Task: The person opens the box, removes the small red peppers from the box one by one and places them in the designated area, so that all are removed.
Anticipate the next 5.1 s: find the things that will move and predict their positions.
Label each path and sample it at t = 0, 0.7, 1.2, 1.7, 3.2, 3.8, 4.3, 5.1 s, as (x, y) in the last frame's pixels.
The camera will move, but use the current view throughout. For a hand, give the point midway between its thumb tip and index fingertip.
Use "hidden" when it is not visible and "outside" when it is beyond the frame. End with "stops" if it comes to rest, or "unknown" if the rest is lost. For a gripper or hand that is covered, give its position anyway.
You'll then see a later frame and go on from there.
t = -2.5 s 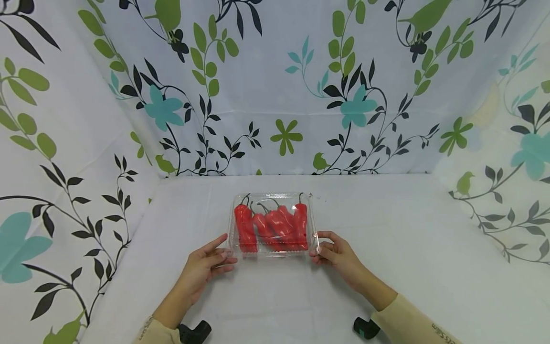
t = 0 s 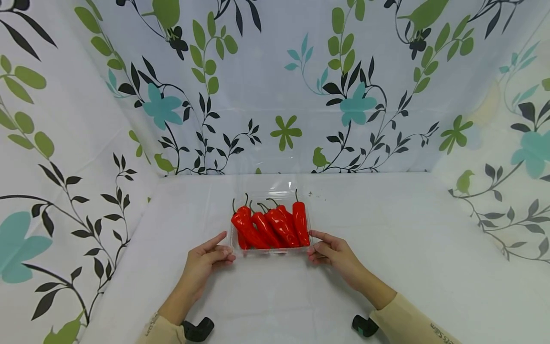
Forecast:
right hand: (307, 239) (306, 239) (309, 232) (304, 219) (252, 210) (239, 216) (237, 222) (236, 228)

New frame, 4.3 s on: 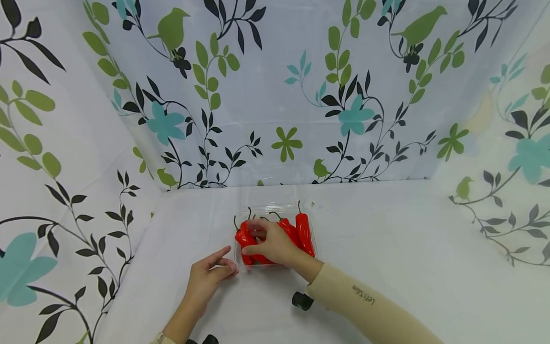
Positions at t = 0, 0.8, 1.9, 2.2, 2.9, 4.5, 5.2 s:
small red pepper: (249, 244) (247, 245) (261, 236) (272, 227) (306, 213) (352, 216) (358, 220)
right hand: (241, 235) (241, 240) (254, 223) (269, 215) (305, 201) (351, 202) (357, 207)

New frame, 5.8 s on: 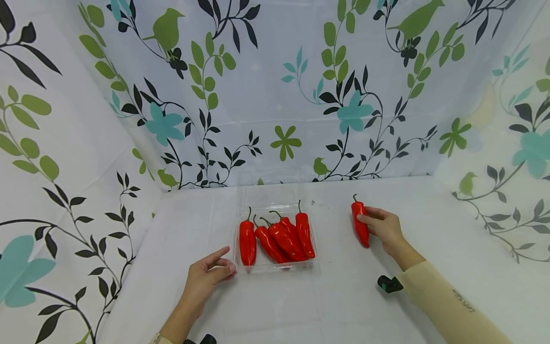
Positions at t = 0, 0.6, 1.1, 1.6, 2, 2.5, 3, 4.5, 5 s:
right hand: (358, 210) (359, 213) (362, 212) (360, 200) (345, 197) (324, 201) (313, 202) (273, 225) (270, 231)

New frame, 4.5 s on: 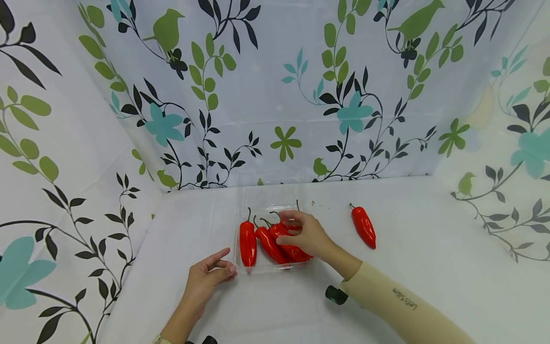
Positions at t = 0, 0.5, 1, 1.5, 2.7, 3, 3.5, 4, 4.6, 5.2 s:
small red pepper: (285, 241) (284, 240) (282, 240) (282, 239) (287, 229) (293, 224) (311, 216) (336, 213) (359, 210) (373, 212)
right hand: (274, 226) (270, 232) (269, 233) (271, 231) (282, 216) (287, 212) (307, 203) (331, 200) (356, 196) (369, 199)

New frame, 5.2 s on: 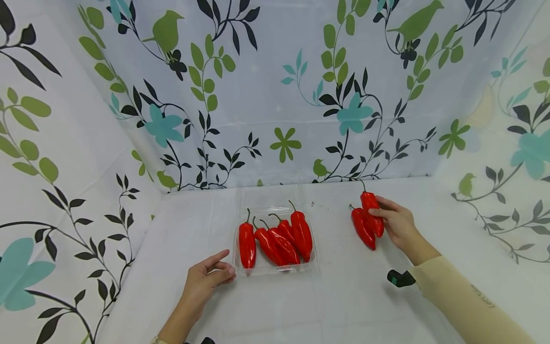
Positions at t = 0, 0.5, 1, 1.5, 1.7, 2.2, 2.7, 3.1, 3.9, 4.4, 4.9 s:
small red pepper: (372, 213) (377, 219) (377, 224) (378, 224) (378, 224) (379, 225) (384, 226) stops
right hand: (369, 200) (374, 206) (372, 211) (373, 213) (373, 213) (374, 214) (371, 204) (337, 198) (292, 202) (277, 211) (272, 220)

